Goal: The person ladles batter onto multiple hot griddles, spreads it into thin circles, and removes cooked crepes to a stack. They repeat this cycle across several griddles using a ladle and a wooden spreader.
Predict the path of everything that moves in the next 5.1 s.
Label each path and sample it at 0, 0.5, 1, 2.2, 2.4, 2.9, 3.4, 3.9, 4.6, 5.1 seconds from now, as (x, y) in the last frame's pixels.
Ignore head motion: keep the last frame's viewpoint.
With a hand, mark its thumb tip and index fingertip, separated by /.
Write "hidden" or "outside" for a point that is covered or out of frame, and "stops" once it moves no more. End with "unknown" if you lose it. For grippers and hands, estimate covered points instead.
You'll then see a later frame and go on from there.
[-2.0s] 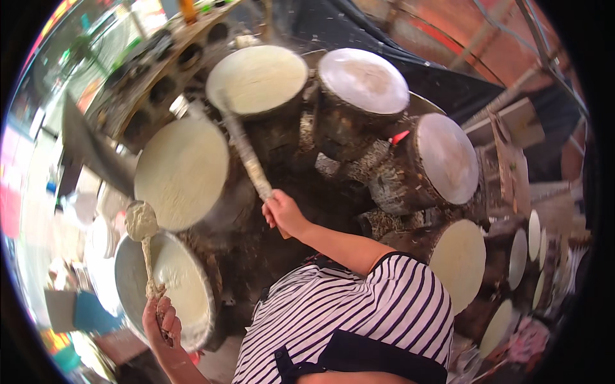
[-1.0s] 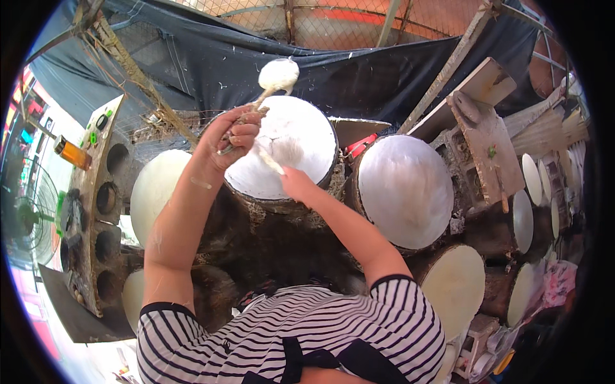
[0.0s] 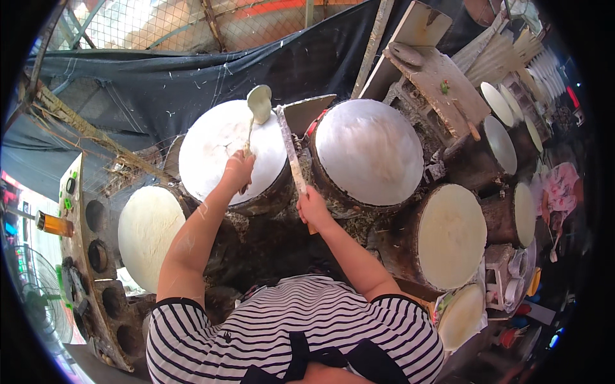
long-handled metal ladle: (250, 132) (251, 134) (234, 134) (192, 156) (186, 162) (185, 170) (180, 180) (179, 179) (170, 198) (164, 212)
long flat spreader with wooden handle: (294, 165) (291, 168) (279, 153) (259, 138) (250, 138) (257, 128) (243, 124) (240, 157) (229, 163) (233, 157)
left hand: (255, 155)/(251, 160) (244, 169)/(238, 151) (233, 169)/(225, 152) (214, 184)/(217, 185) (211, 189)/(214, 189) (207, 199)/(210, 194) (204, 205)/(209, 207) (201, 205)/(205, 207) (195, 221)/(198, 216) (189, 233)/(192, 228)
right hand: (302, 194)/(301, 197) (294, 198)/(291, 195) (288, 187)/(287, 180) (270, 162)/(267, 154) (266, 163)/(264, 155) (266, 151)/(266, 145) (259, 148)/(256, 143) (259, 175)/(253, 167) (265, 164)/(254, 161) (274, 146)/(262, 146)

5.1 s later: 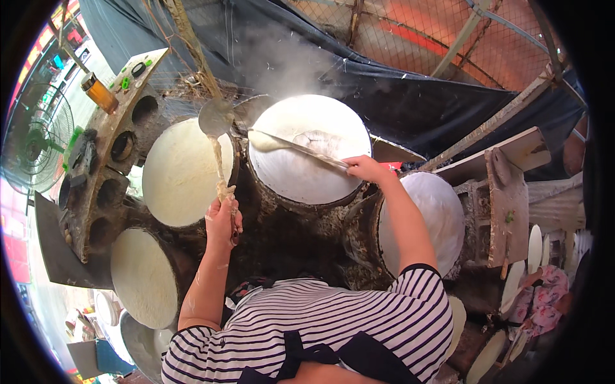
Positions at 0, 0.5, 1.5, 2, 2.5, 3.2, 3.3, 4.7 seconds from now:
long-handled metal ladle: (219, 161) (212, 169) (207, 190) (204, 197) (224, 200) (258, 198) (260, 198) (254, 175)
long flat spreader with wooden handle: (309, 152) (311, 146) (264, 177) (253, 190) (270, 204) (327, 208) (330, 206) (352, 179)
left hand: (231, 197)/(235, 193) (223, 205)/(228, 207) (212, 223)/(219, 224) (209, 230)/(216, 225) (226, 232)/(233, 231) (258, 230)/(263, 229) (260, 230)/(265, 229) (248, 206)/(255, 210)
right hand: (351, 169)/(341, 161) (355, 153)/(343, 149) (268, 203)/(267, 206) (255, 211)/(247, 218) (272, 224)/(266, 232) (329, 224)/(322, 238) (332, 224)/(324, 237) (352, 220)/(358, 198)

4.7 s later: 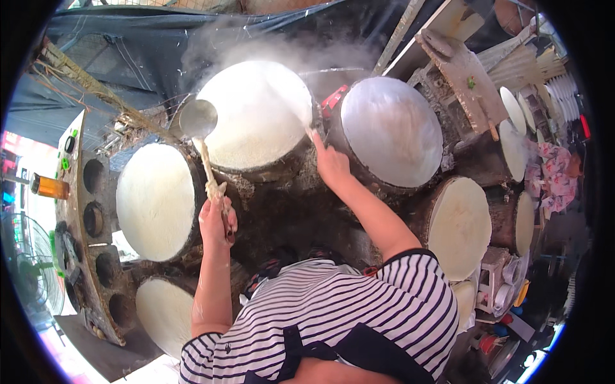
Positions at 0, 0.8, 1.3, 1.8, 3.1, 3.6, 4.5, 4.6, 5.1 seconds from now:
long-handled metal ladle: (207, 163) (221, 155) (225, 151) (221, 148) (216, 130) (222, 153) (194, 156) (195, 160) (196, 151)
long flat spreader with wooden handle: (301, 120) (308, 112) (307, 112) (285, 130) (302, 146) (243, 161) (298, 130) (296, 131) (312, 126)
left hand: (218, 194)/(226, 195) (228, 189)/(235, 196) (233, 182)/(239, 192) (231, 178)/(238, 187) (227, 159)/(220, 153) (234, 171)/(239, 174) (186, 179)/(191, 192) (188, 183)/(193, 196) (196, 171)/(203, 174)
right hand: (323, 156)/(316, 134) (315, 132)/(315, 113) (315, 144)/(316, 125) (299, 167)/(299, 142) (302, 172)/(306, 153) (248, 184)/(250, 171) (313, 158)/(309, 141) (316, 159)/(313, 142) (328, 160)/(326, 145)

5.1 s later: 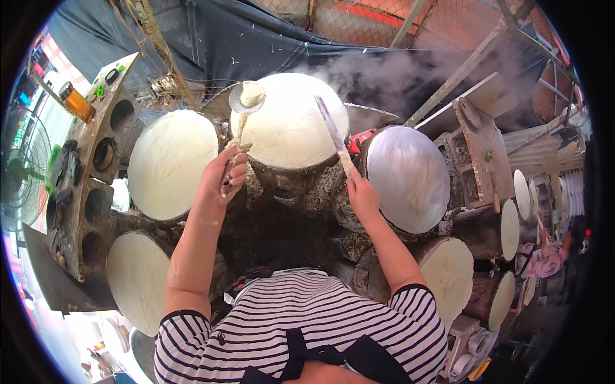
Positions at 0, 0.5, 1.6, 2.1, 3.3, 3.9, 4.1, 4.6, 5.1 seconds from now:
long-handled metal ladle: (239, 130) (268, 106) (259, 107) (83, 198) outside hidden hidden hidden outside
long flat spreader with wooden handle: (341, 149) (336, 144) (303, 141) (319, 133) (211, 379) outside outside (213, 373) (218, 383)
large round thin crepe: (446, 281) (446, 281) (446, 281) (446, 281) (448, 309) (488, 302) (467, 340) (408, 364) (411, 366)
left hand: (233, 147)/(237, 152) (267, 120)/(274, 126) (245, 115)/(248, 117) (82, 251)/(88, 264) outside/(206, 379) outside outside (210, 381)/(209, 378) outside/(207, 383)
right hand: (345, 184)/(347, 169) (342, 171)/(346, 158) (315, 161)/(310, 151) (323, 157)/(324, 144) (410, 322)/(419, 312) (487, 327)/(487, 323) (472, 364)/(472, 359) (392, 381)/(388, 380) (363, 355)/(361, 357)

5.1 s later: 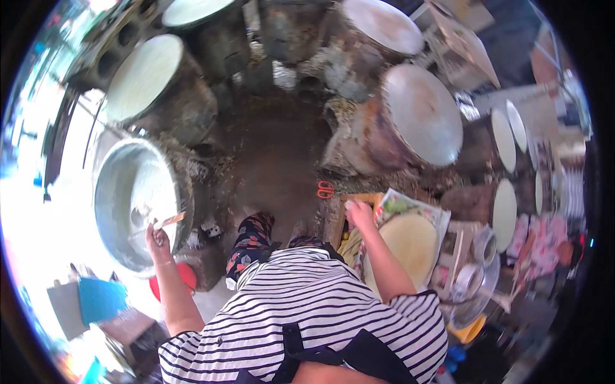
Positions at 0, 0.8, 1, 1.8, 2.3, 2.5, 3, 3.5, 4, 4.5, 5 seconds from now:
long-handled metal ladle: (147, 223) (153, 227) (154, 226) (85, 211) (115, 229) (120, 208) (221, 10) (394, 7) (402, 34) (399, 25) (396, 11)
long flat spreader with wooden handle: (164, 223) (160, 188) (148, 184) (92, 161) (101, 152) (101, 100) (317, 33) (394, 68) (389, 59) (390, 52) (394, 48)
left hand: (148, 224)/(152, 220) (163, 222)/(168, 223) (165, 220)/(170, 224) (97, 219)/(100, 215) (123, 234)/(126, 235) (131, 221)/(135, 221) (204, 32)/(212, 35) (383, 10)/(380, 13) (378, 33)/(385, 30) (374, 26)/(384, 20) (377, 18)/(383, 12)
right hand: (346, 206)/(343, 211) (171, 174)/(174, 171) (161, 170)/(165, 168) (110, 137)/(112, 135) (127, 104)/(115, 113) (149, 95)/(142, 91) (308, 59)/(305, 60) (373, 77)/(371, 79) (364, 61)/(362, 61) (366, 55)/(368, 55) (373, 53)/(378, 55)

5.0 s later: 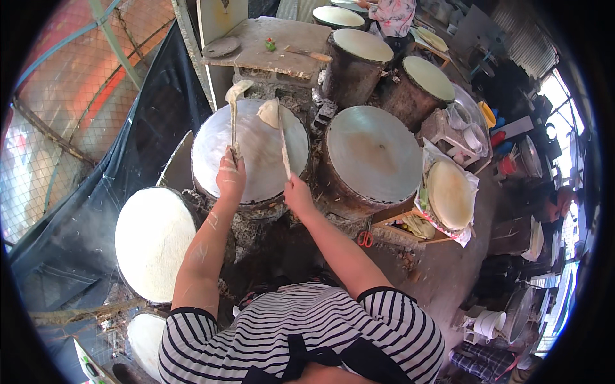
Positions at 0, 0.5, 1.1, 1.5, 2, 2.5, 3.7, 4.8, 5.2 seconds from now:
long-handled metal ladle: (234, 126) (227, 145) (217, 158) (211, 163) (203, 169) (199, 177) (186, 201) (180, 233) (172, 231)
long flat spreader with wooden handle: (285, 154) (288, 145) (263, 141) (259, 139) (254, 142) (248, 148) (245, 154) (253, 159) (217, 195)
left hand: (240, 159)/(230, 146) (243, 175)/(244, 179) (234, 188)/(237, 185) (230, 194)/(232, 199) (223, 199)/(227, 201) (224, 204)/(227, 205) (212, 222)/(214, 219) (211, 256)/(215, 256) (196, 256)/(202, 257)
right hand: (292, 184)/(290, 178) (292, 175)/(292, 167) (279, 165)/(278, 159) (274, 161)/(273, 154) (268, 168)/(268, 159) (271, 166)/(267, 159) (285, 157)/(273, 154) (294, 144)/(285, 141) (232, 215)/(232, 220)

